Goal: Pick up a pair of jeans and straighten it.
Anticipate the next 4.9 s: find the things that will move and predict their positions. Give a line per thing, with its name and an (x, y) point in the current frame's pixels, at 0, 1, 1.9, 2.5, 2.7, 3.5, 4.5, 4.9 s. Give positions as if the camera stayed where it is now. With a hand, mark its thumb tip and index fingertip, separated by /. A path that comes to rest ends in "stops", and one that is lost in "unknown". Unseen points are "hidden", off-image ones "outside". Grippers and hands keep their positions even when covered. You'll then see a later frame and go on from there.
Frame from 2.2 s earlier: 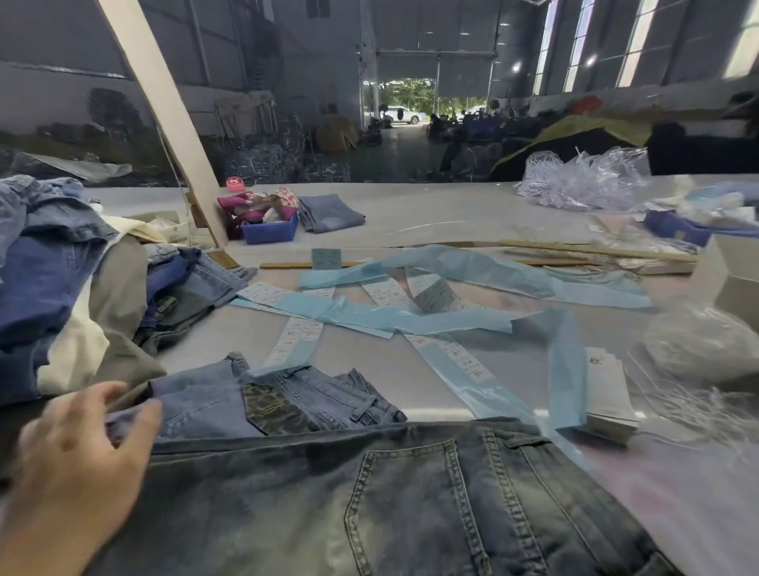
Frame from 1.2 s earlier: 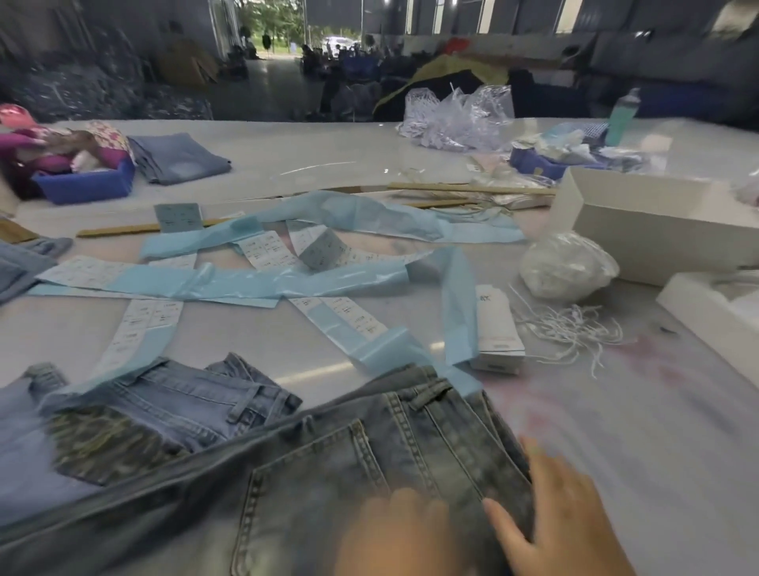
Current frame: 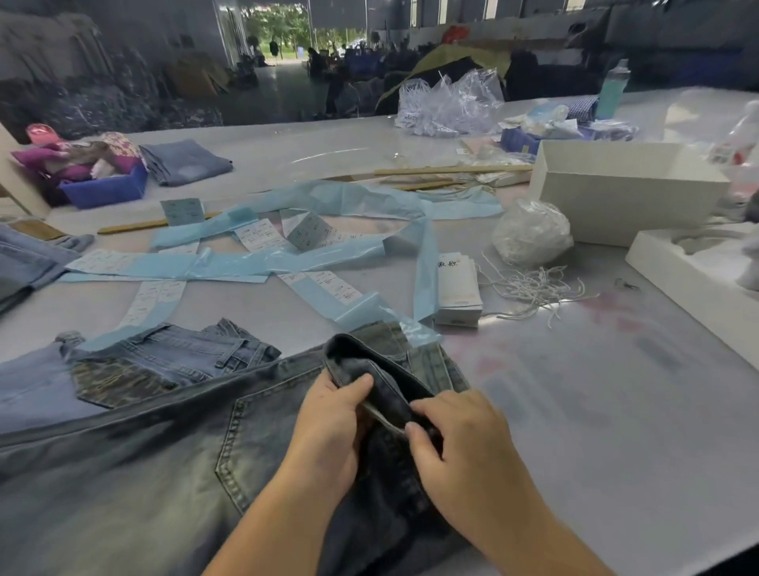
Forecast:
dark faded jeans: (202, 475) (195, 504) (188, 510) (183, 514) (168, 510) (120, 512) (194, 505) (152, 517)
left hand: (372, 378)/(380, 366) (387, 438)/(364, 449) (366, 443)/(332, 396) (353, 402)/(348, 395) (332, 335)/(335, 331) (286, 336)/(289, 353) (416, 444)/(409, 425) (283, 425)/(278, 421)
right hand: (409, 435)/(406, 425) (449, 433)/(464, 446) (438, 448)/(432, 411) (452, 460)/(452, 463) (445, 469)/(445, 471) (368, 390)/(351, 404) (456, 471)/(433, 417) (426, 455)/(424, 424)

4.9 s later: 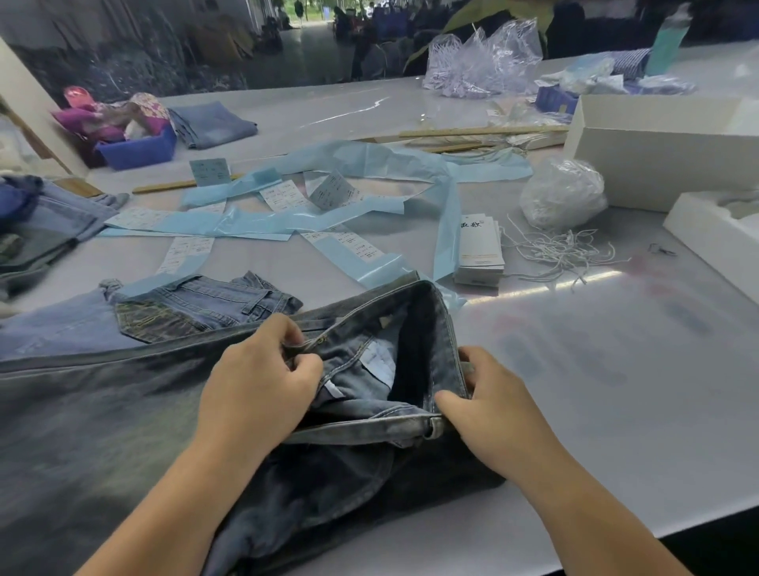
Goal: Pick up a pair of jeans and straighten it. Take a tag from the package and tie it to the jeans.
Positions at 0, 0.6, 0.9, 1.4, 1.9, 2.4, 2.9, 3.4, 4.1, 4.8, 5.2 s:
dark faded jeans: (190, 428) (177, 438) (175, 439) (198, 431) (174, 412) (277, 290) stops
blue backing strip with many labels: (261, 222) (261, 222) (261, 222) (261, 222) (261, 222) (261, 222) (260, 216) (251, 195) (218, 196) (202, 226) (192, 231)
left hand: (305, 357)/(300, 352) (299, 331)/(296, 319) (291, 322)/(292, 319) (338, 366)/(344, 354) (347, 358)/(330, 320) (368, 287)/(373, 284) (330, 221)/(331, 215) (336, 216)/(333, 199) (286, 224)/(291, 212) (233, 255)/(233, 234) (231, 252)/(244, 233)
right hand: (439, 394)/(438, 366) (460, 421)/(441, 371) (464, 422)/(442, 354) (397, 336)/(391, 317) (455, 350)/(453, 355) (340, 247)/(336, 247) (350, 216)/(356, 219) (329, 200)/(328, 184) (247, 177)/(244, 198) (264, 205)/(304, 202) (251, 195)/(252, 211)

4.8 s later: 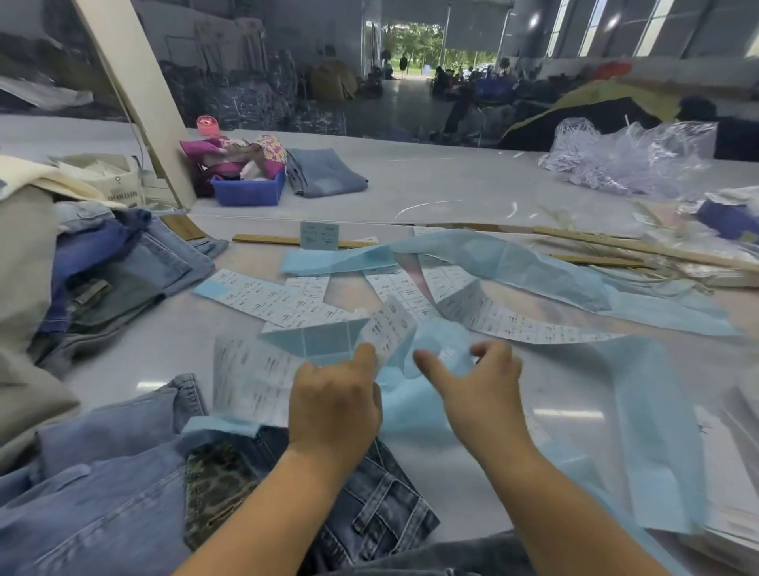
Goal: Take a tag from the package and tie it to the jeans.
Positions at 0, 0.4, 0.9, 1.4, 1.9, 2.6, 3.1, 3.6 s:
blue backing strip with many labels: (320, 350) (309, 358) (316, 359) (337, 348) (333, 351) (335, 325) (347, 322) (347, 322)
nearly empty blue backing strip: (489, 258) (489, 258) (489, 258) (489, 258) (489, 258) (489, 258) (489, 258) (437, 266)
left hand: (351, 400)/(358, 373) (351, 397)/(374, 376) (405, 384)/(394, 362) (300, 332)/(290, 323) (343, 398)/(345, 371) (429, 329)/(418, 308) (482, 284)/(470, 299) (489, 284)/(475, 301)
right hand: (415, 350)/(464, 351) (409, 345)/(399, 359) (435, 366)/(415, 360) (438, 396)/(436, 383) (489, 422)/(490, 395) (496, 348)/(496, 333) (513, 292)/(527, 280) (529, 300)/(520, 297)

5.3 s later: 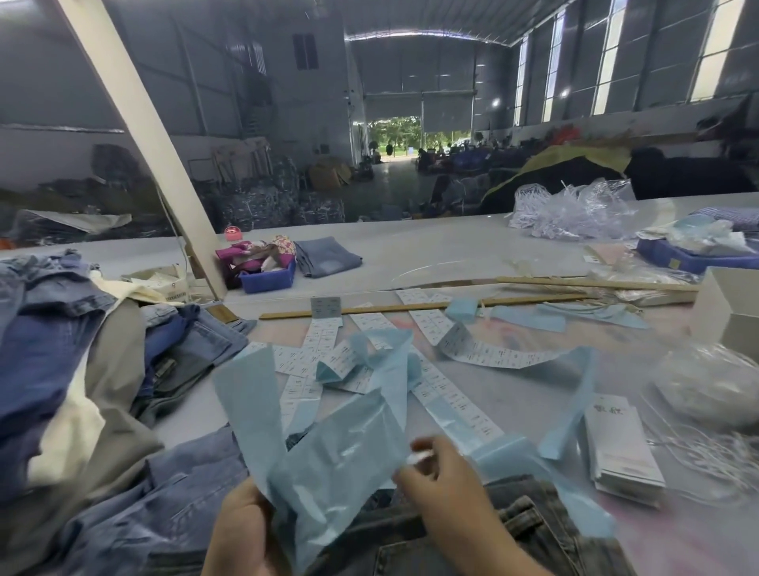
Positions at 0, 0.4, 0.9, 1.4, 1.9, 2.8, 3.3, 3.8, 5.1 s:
nearly empty blue backing strip: (332, 463) (350, 445) (391, 380) (418, 396) (394, 410) (357, 401) (325, 406) (314, 392) (312, 402)
small white size sticker: hidden hidden hidden (456, 408) (438, 339) (343, 386) (330, 373) (318, 365) hidden
right hand: (401, 455)/(409, 444) (415, 373)/(402, 363) (375, 437)/(348, 425) (388, 426)/(369, 401) (425, 381)/(435, 356) (354, 391)/(367, 348) (345, 406)/(343, 405) (340, 387)/(339, 396) (324, 425)/(311, 425)

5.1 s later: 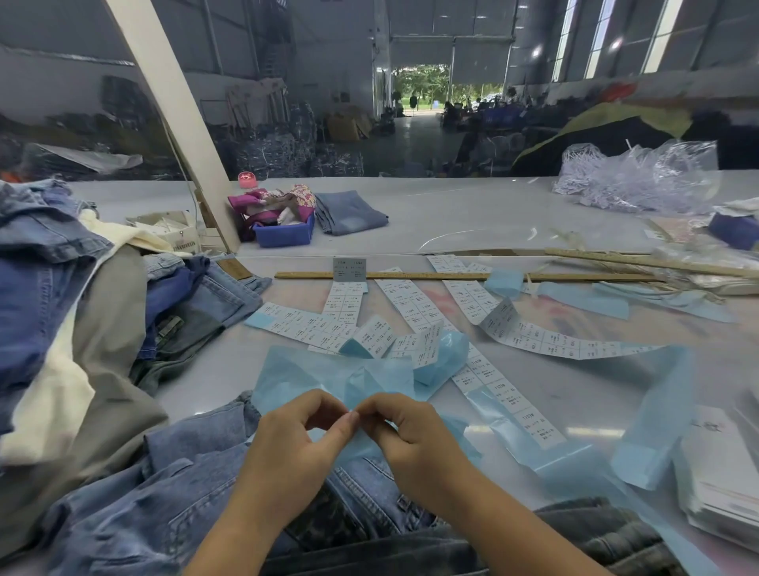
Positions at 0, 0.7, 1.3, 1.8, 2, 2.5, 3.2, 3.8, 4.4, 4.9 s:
nearly empty blue backing strip: (344, 386) (362, 397) (377, 420) (378, 424) (361, 395) (376, 409) (383, 402) (378, 401) (384, 388) (305, 349)
small white size sticker: hidden (401, 471) (390, 429) (387, 420) (379, 418) (359, 413) (364, 436) (368, 435) (370, 413) (336, 391)
left hand: (356, 418)/(353, 426) (407, 446)/(391, 441) (390, 398)/(381, 424) (380, 378)/(379, 392) (401, 419)/(384, 426) (346, 384)/(347, 400) (358, 415)/(371, 404) (365, 416)/(364, 406) (353, 398)/(354, 399) (302, 373)/(298, 375)
right hand: (362, 421)/(346, 421) (406, 434)/(396, 416) (403, 419)/(411, 420) (398, 406)/(425, 412) (388, 426)/(393, 428) (387, 403)/(374, 402) (377, 397)/(373, 391) (376, 392)/(378, 384) (384, 383)/(386, 374) (352, 288)/(348, 305)

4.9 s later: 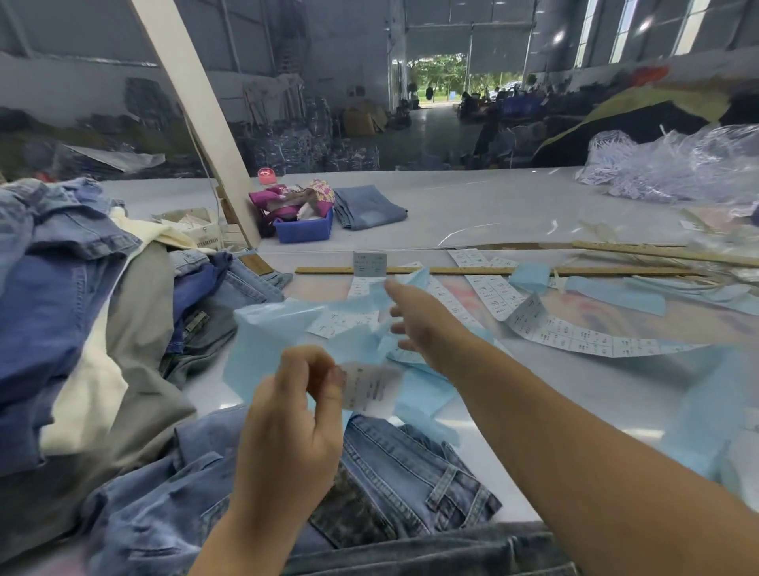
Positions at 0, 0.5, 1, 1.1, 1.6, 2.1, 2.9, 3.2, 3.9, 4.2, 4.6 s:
nearly empty blue backing strip: (332, 344) (294, 337) stops
small white size sticker: (370, 390) (707, 514) outside outside outside outside outside outside outside outside outside
left hand: (335, 371)/(331, 372) (686, 451)/(707, 462) outside outside (748, 454)/outside (753, 463)/(756, 462) outside outside/(758, 454) outside outside outside
right hand: (380, 283)/(375, 300) (701, 493)/(718, 506) outside outside outside outside outside outside outside outside outside

